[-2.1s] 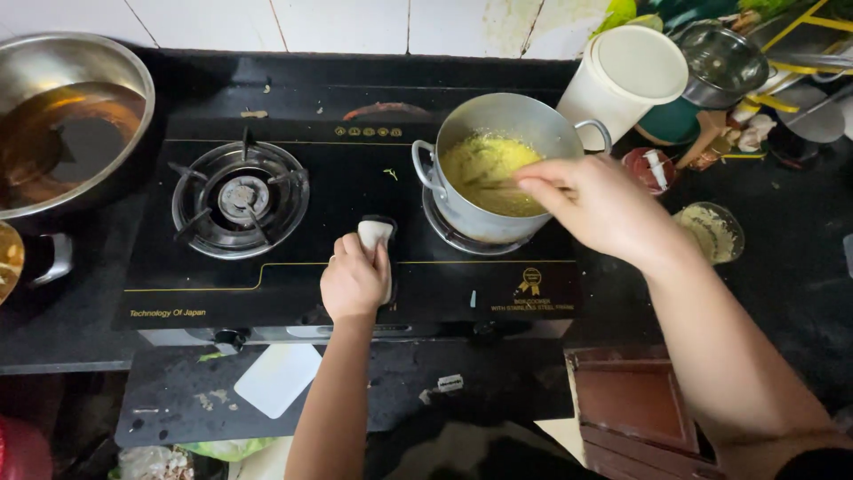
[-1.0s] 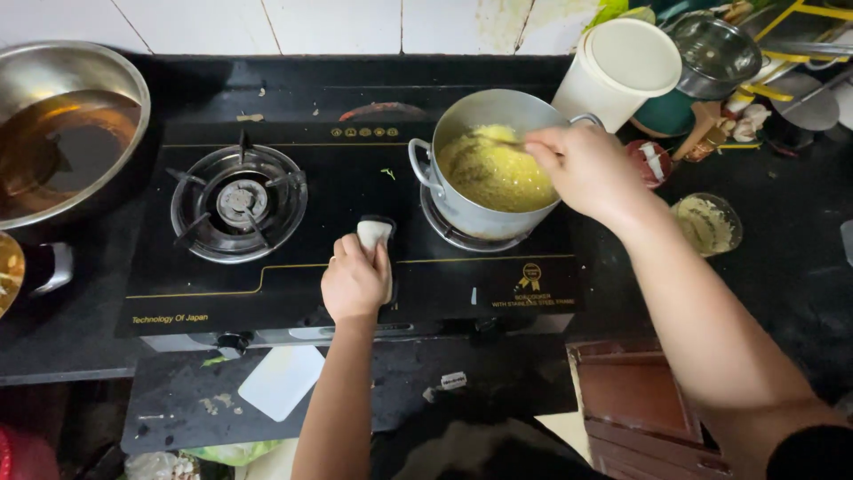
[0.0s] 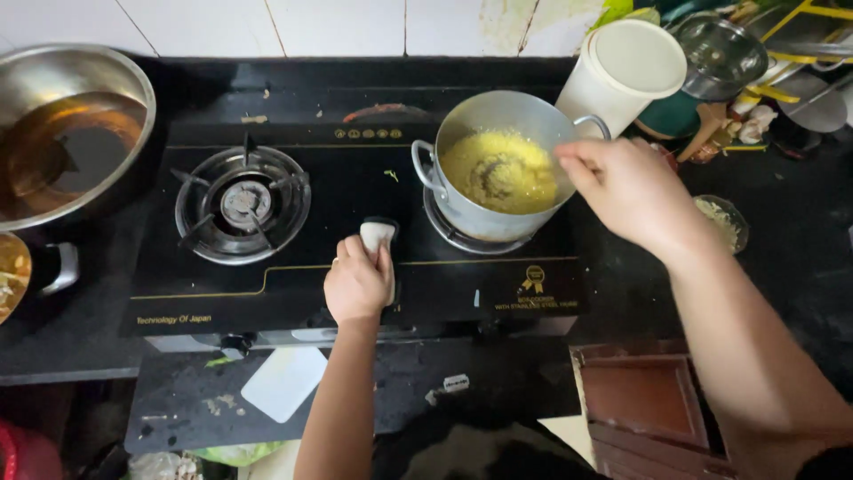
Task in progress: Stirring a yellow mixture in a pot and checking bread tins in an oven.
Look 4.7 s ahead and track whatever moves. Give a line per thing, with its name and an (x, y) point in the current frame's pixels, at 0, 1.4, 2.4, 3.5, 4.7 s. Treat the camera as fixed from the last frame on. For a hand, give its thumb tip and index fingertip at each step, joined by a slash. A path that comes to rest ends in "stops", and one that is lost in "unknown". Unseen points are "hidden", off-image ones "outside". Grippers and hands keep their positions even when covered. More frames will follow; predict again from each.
wooden chopsticks: (546, 168) (562, 146) (519, 146) (550, 161) (525, 172)
right hand: (568, 164)/(558, 158) (588, 145)/(580, 133) (545, 151)/(534, 142) (570, 156)/(563, 154) (544, 163)/(529, 156)

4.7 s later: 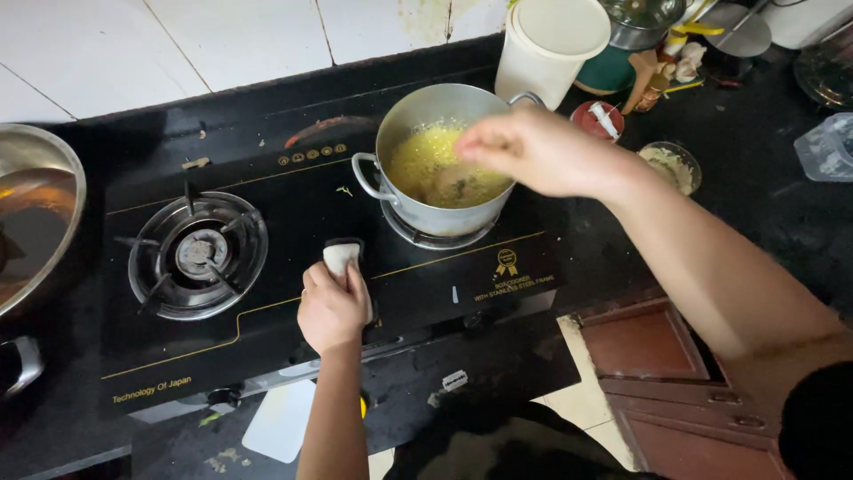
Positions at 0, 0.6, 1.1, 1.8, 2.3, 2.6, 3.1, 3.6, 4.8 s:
wooden chopsticks: (460, 169) (478, 183) (451, 176) (467, 175) (441, 179) (453, 188) (426, 139) (460, 161) (424, 147)
right hand: (474, 157)/(461, 151) (492, 165)/(481, 161) (458, 172)/(446, 168) (487, 160)/(475, 160) (448, 159)/(441, 165) (459, 169)/(442, 168) (451, 128)/(437, 127) (465, 124)/(451, 96) (441, 121)/(431, 123)

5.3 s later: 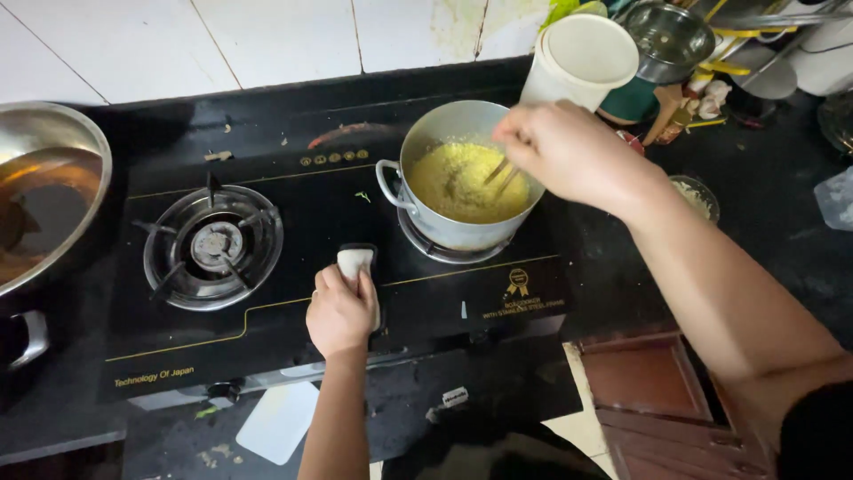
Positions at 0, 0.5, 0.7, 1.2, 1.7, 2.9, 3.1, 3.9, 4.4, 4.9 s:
wooden chopsticks: (504, 173) (509, 177) (519, 167) (522, 190) (496, 198) (469, 192) (459, 165) (451, 173) (484, 181) (490, 165)
right hand: (506, 144)/(501, 152) (522, 149)/(519, 160) (531, 146)/(533, 161) (531, 165)/(517, 164) (491, 171)/(487, 176) (482, 185)/(469, 179) (474, 162)/(470, 160) (472, 170)/(460, 163) (496, 179)/(491, 174) (510, 160)/(505, 163)

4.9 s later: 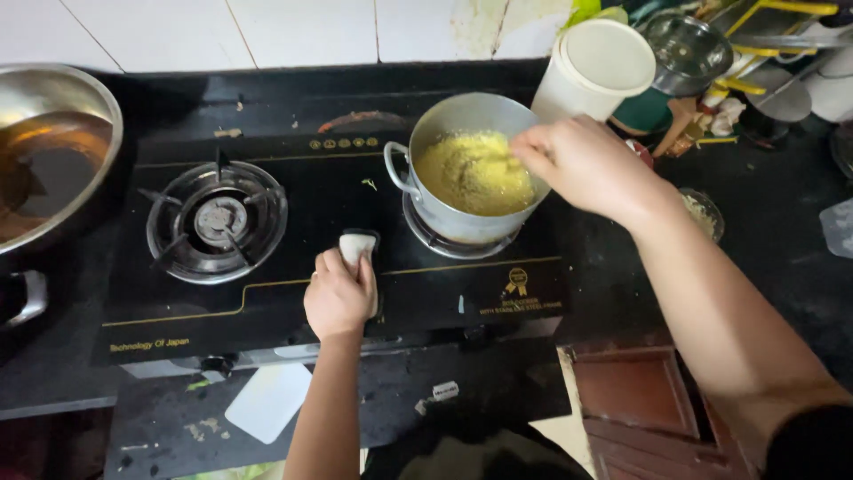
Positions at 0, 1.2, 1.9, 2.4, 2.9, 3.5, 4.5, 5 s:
wooden chopsticks: (501, 159) (525, 195) (515, 183) (503, 184) (526, 149) (496, 178) (467, 149) (480, 181)
right hand: (522, 155)/(516, 158) (538, 171)/(527, 172) (533, 149)/(522, 143) (522, 161)/(503, 149) (536, 129)/(526, 119) (500, 162)/(494, 151) (484, 157)/(476, 155) (502, 176)/(492, 170)

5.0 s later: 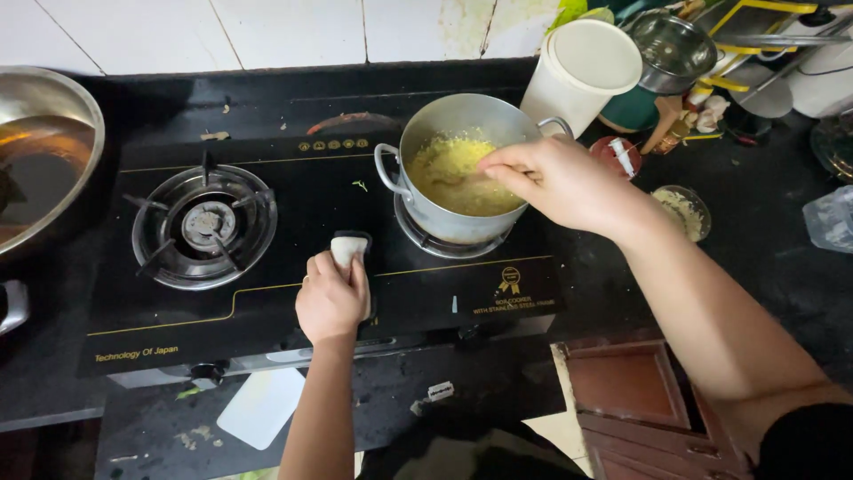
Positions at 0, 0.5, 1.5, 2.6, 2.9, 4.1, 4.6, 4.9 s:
wooden chopsticks: (472, 180) (506, 191) (529, 177) (544, 143) (506, 186) (483, 181) (513, 199) (518, 198)
white pot holder with black trim: (350, 261) (351, 260) (355, 264) (363, 259) (362, 255) (350, 252) (343, 289) (343, 289)
left hand: (357, 262)/(332, 264) (357, 262)/(332, 266) (357, 263)/(330, 266) (365, 262)/(337, 261) (363, 262)/(336, 258) (354, 252)/(334, 238) (478, 350)/(456, 374) (475, 325)/(482, 342)
right hand: (493, 174)/(483, 168) (536, 182)/(520, 175) (545, 166)/(532, 163) (590, 109)/(579, 100) (532, 178)/(519, 164) (498, 176)/(486, 168) (540, 182)/(526, 171) (549, 194)/(539, 181)

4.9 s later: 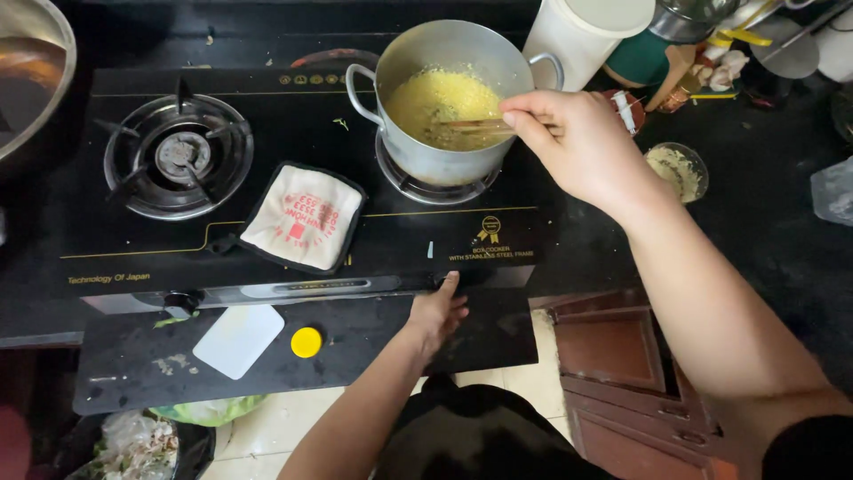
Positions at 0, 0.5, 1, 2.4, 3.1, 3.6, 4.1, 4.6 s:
wooden chopsticks: (482, 127) (478, 134) (453, 81) (470, 103) (485, 99) (479, 106) (518, 57) (505, 58)
white pot holder with black trim: (303, 219) (303, 219) (307, 219) (296, 202) (300, 201) stops
left hand: (451, 275)/(458, 293) (463, 309)/(437, 296) (346, 215)/(309, 205) (331, 186)/(306, 204) stops
right hand: (513, 122)/(507, 109) (491, 110)/(479, 99) (473, 79)/(466, 75) (498, 85)/(485, 73) (506, 79)/(491, 79) (492, 73)/(483, 67) (554, 22)/(547, 14) (538, 29)/(528, 20)

